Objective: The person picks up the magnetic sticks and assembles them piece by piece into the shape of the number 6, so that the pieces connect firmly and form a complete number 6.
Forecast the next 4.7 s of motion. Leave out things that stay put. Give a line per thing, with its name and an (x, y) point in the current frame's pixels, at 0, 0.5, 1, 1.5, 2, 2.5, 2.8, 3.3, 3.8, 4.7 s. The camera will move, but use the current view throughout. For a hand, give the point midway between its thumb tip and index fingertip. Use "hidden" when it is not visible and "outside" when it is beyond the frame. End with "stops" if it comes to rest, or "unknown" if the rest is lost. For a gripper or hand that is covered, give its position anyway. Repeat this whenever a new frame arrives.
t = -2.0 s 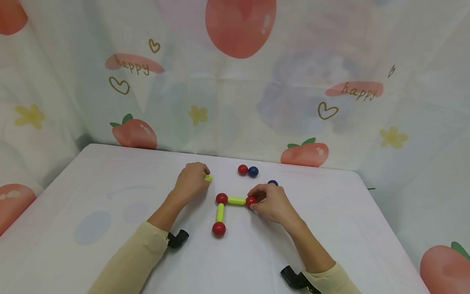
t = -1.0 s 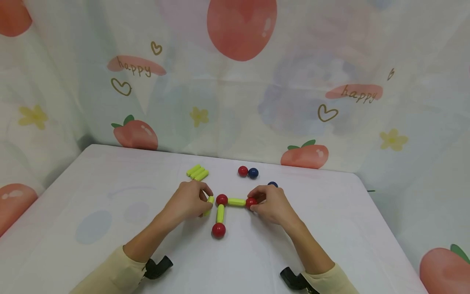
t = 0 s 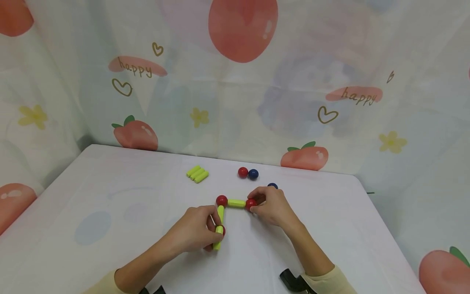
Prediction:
yellow-green magnetic stick: (218, 238) (218, 248) stops
left hand: (230, 232) (231, 241) (228, 243) (227, 244) (227, 244) (228, 244) (227, 244) (227, 239) (227, 205) (234, 198)

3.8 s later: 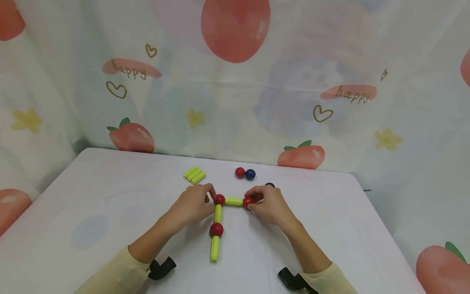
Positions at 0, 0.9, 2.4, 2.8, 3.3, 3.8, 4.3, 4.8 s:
blue magnetic ball: (269, 186) (269, 186) (270, 193) (270, 195) (270, 197) (264, 209) (249, 223) (235, 238)
left hand: (224, 205) (231, 199) stops
right hand: (254, 201) (254, 200) (277, 192) (276, 194) (277, 196) (271, 207) (256, 222) (241, 238)

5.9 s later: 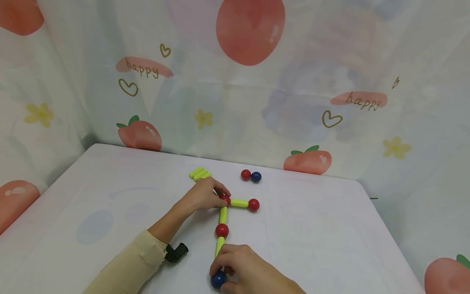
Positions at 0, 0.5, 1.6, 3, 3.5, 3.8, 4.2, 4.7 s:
blue magnetic ball: (219, 279) (218, 276) (217, 270) stops
left hand: (237, 200) (237, 200) (237, 200) (237, 200) (237, 200) (236, 200) (222, 186) (213, 178)
right hand: (223, 280) (221, 277) (224, 267) (261, 202) stops

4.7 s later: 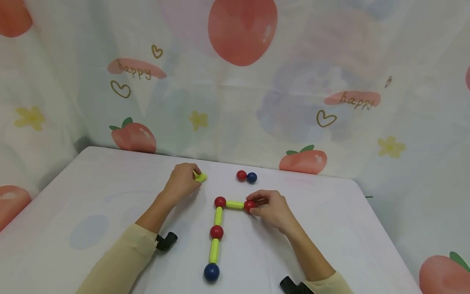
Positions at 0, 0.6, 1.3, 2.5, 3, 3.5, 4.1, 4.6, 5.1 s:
yellow-green magnetic stick: (201, 179) (202, 184) (207, 187) (222, 200) (233, 211) (238, 222) (238, 233) (235, 234) (235, 235)
left hand: (208, 179) (209, 184) (215, 187) (235, 201) (244, 212) (250, 222) (251, 233) (249, 234) (248, 235)

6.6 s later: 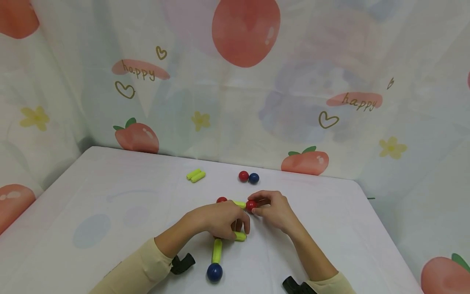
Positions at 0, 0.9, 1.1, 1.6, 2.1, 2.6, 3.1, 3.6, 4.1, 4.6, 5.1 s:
yellow-green magnetic stick: (198, 177) (198, 177) (198, 177) (198, 177) (199, 177) (201, 178) (205, 182) (209, 184) (218, 192) (227, 208) (232, 219)
left hand: (250, 236) (238, 198) (226, 184) (211, 175) (209, 177) (210, 177) (214, 180) (220, 184) (230, 193) (238, 208) (244, 220)

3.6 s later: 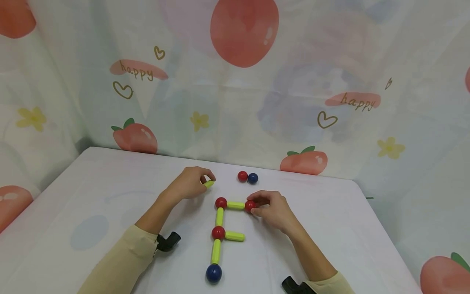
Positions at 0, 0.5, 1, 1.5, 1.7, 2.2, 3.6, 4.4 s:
yellow-green magnetic stick: (208, 185) (216, 192) (225, 208) (231, 220) (233, 226) (237, 243) (236, 274) (234, 278)
left hand: (218, 184) (229, 193) (237, 208) (243, 220) (245, 226) (248, 243) (250, 273) (247, 277)

